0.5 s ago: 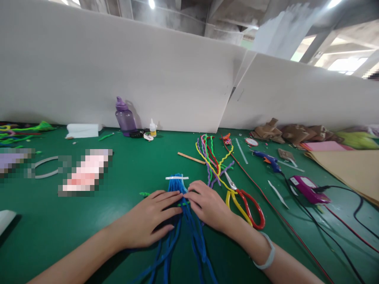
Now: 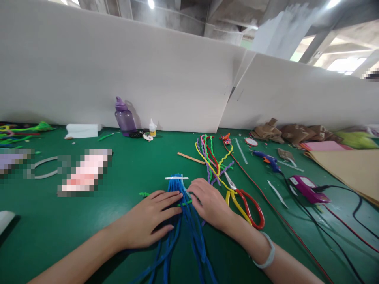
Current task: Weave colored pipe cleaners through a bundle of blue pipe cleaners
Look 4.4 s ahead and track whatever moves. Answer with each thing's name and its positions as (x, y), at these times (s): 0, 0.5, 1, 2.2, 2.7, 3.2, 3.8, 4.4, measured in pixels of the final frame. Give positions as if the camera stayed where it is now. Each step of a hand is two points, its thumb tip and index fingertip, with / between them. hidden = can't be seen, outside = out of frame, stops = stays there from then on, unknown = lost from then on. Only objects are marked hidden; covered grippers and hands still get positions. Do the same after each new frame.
left hand: (171, 226)/(185, 212) (171, 227)/(185, 213) (170, 226)/(183, 210) (172, 227)/(188, 206) (173, 227)/(189, 206) (173, 227)/(189, 205) (173, 227)/(189, 206) (171, 230)/(187, 208)
right hand: (193, 196)/(186, 195) (191, 200)/(185, 201) (194, 201)/(187, 203) (194, 199)/(187, 200) (196, 200)/(188, 204) (197, 206)/(186, 206) (190, 208)/(187, 199) (182, 188)/(180, 179)

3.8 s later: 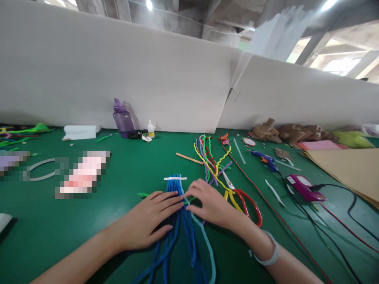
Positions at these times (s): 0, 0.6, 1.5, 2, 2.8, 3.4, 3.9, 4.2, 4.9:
green pipe cleaner: (185, 204) (183, 205) (181, 206) (181, 207) (173, 206) (174, 202) (174, 196) (175, 194) (175, 189)
left hand: (171, 227)/(187, 206) (169, 230)/(185, 208) (167, 233)/(184, 211) (168, 233)/(184, 212) (160, 200)/(168, 195) (159, 200)/(162, 203) (158, 195)/(161, 198) (158, 193)/(160, 196) (158, 191)/(164, 188)
right hand: (188, 208)/(185, 199) (180, 188)/(178, 180) (175, 180)/(165, 182) (176, 178)/(164, 178) (190, 201)/(190, 200) (193, 197)/(193, 201) (192, 194)/(192, 197) (192, 192)/(192, 195) (191, 188)/(187, 187)

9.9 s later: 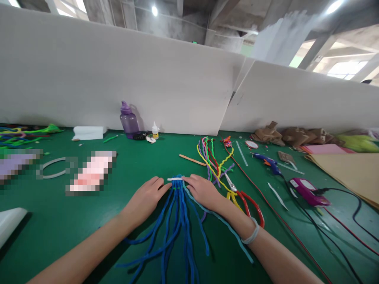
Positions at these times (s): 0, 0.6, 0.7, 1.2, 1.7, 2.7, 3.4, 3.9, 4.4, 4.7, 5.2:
left hand: (160, 190)/(170, 186) (162, 189)/(170, 187) (162, 189)/(171, 187) (170, 189)/(170, 191) (172, 186)/(173, 190) (172, 185)/(172, 189) stops

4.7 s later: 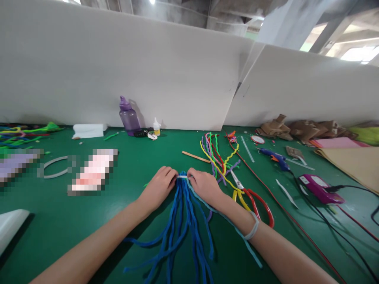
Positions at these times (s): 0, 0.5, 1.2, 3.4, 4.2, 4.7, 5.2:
left hand: (176, 179)/(179, 180) (176, 181)/(180, 181) (174, 182)/(177, 181) (172, 183)/(176, 181) (173, 184)/(177, 182) (176, 186)/(180, 177) (185, 201)/(192, 186)
right hand: (191, 177)/(188, 178) (192, 179)/(186, 180) (194, 182)/(190, 181) (198, 217)/(188, 215) (199, 181)/(188, 179) (199, 179)/(188, 176) (197, 182)/(187, 176)

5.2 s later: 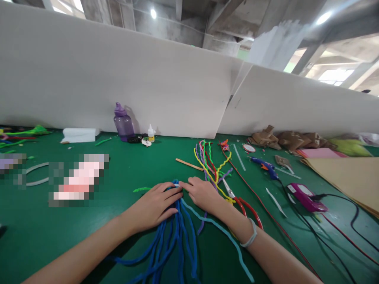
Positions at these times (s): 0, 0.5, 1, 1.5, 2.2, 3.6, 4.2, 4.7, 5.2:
bundle of blue pipe cleaners: (176, 219) (178, 219) (178, 220) (174, 221) (174, 219) (173, 221) (175, 226) (176, 229) (176, 229)
yellow pipe cleaner: (210, 174) (210, 174) (210, 174) (210, 174) (210, 174) (210, 174) (210, 174) (213, 173) (232, 158)
left hand: (177, 211)/(185, 195) (178, 210)/(185, 196) (177, 211)/(185, 197) (167, 190)/(170, 188) (170, 199)/(171, 193) (160, 192)/(168, 190) (166, 197)/(174, 194) (174, 225)/(183, 203) (173, 227)/(184, 205)
right hand: (189, 191)/(180, 184) (192, 188)/(181, 183) (190, 193)/(181, 185) (190, 193)/(180, 187) (190, 195)/(179, 190) (189, 191)/(183, 190) (204, 179)/(195, 173) (213, 171)/(211, 174) (229, 161)/(232, 155)

